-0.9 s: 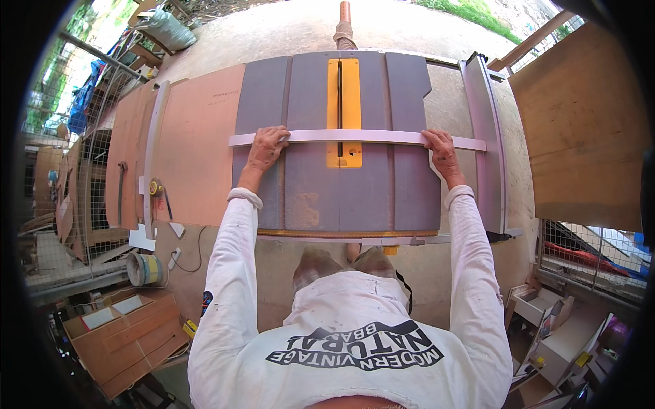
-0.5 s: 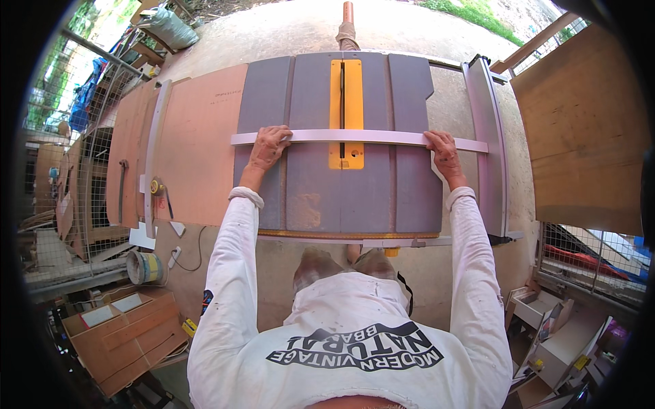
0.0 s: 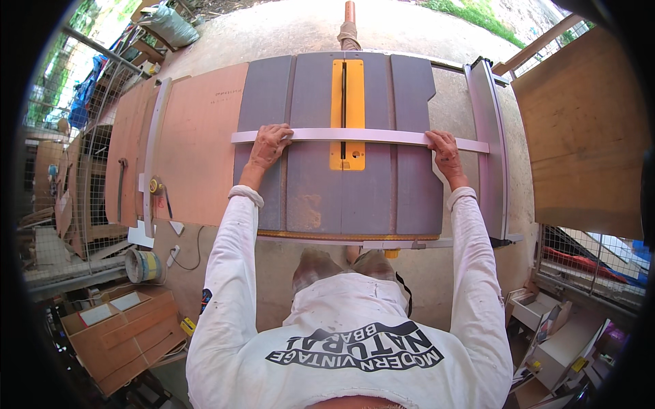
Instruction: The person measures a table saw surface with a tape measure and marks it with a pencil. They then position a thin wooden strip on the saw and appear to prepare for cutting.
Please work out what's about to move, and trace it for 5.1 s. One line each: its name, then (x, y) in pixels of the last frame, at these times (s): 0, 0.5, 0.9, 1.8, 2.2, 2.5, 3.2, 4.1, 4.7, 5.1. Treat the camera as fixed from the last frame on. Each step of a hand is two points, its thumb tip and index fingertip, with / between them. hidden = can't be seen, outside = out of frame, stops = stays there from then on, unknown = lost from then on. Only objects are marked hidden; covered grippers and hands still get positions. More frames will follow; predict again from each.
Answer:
thin pale wooden strip: (417, 138) (416, 137) (417, 136) (416, 133) (417, 134) (416, 133) (416, 132) (417, 129) (416, 126) (416, 122)
right hand: (434, 143)/(428, 132) (434, 142)/(428, 130) (433, 141)/(428, 129) (434, 139)/(428, 128) (435, 139)/(429, 127) (434, 138)/(429, 127) (433, 136)/(428, 125) (434, 134)/(428, 123) (433, 132)/(427, 121) (434, 128)/(427, 117)

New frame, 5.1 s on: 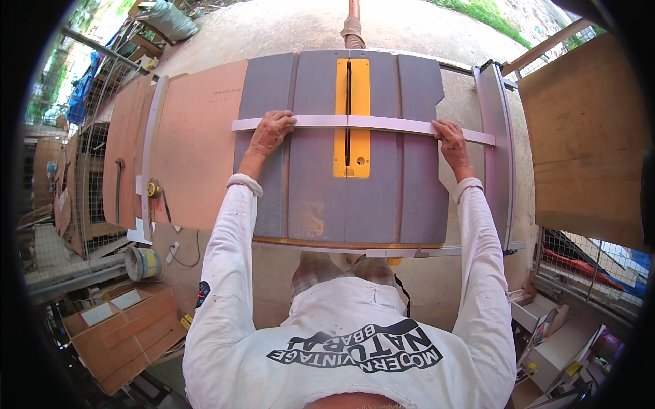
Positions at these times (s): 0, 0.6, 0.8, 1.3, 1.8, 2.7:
thin pale wooden strip: (423, 127) (423, 118) (424, 116) (424, 108) (426, 88) hidden
left hand: (291, 127)/(293, 119) (269, 130)/(270, 122) (265, 135)/(265, 123) (265, 137)/(264, 124) (264, 138)/(264, 125) (273, 155)/(265, 141)
right hand: (440, 132)/(434, 121) (438, 123)/(432, 112) (439, 121)/(433, 109) (438, 114)/(433, 103) (435, 91)/(430, 81) unknown

